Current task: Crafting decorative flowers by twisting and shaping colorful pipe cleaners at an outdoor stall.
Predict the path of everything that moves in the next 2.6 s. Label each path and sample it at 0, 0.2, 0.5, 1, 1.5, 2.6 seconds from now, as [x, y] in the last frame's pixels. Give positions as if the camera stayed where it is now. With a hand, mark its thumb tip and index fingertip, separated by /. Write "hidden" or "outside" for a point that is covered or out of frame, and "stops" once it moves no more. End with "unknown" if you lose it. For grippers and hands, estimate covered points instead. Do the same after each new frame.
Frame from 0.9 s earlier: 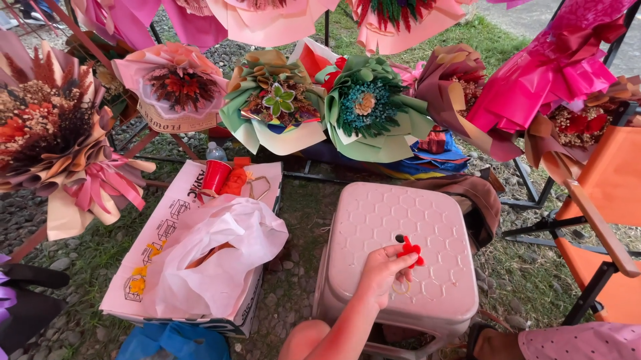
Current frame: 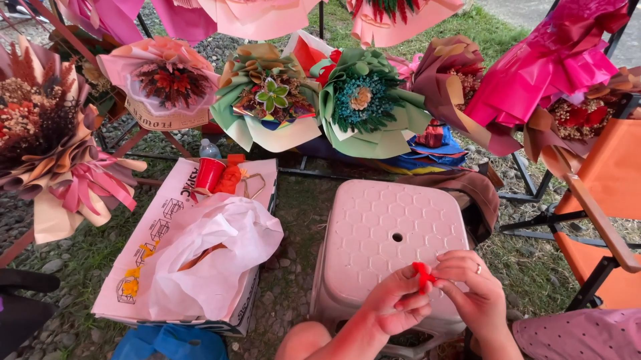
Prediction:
red pipe cleaner flower: [423, 277] [428, 284] [429, 283] [422, 272] [432, 275] [430, 264]
left hand: [423, 279]/[427, 276] [430, 287]/[436, 286] [432, 288]/[437, 282] [416, 272]/[422, 270] [432, 278]/[435, 280] [417, 261]/[430, 258]
right hand: [435, 283]/[435, 280] [437, 277]/[434, 286] [436, 279]/[433, 279] [432, 284]/[423, 266] [440, 273]/[432, 278] [441, 265]/[441, 267]

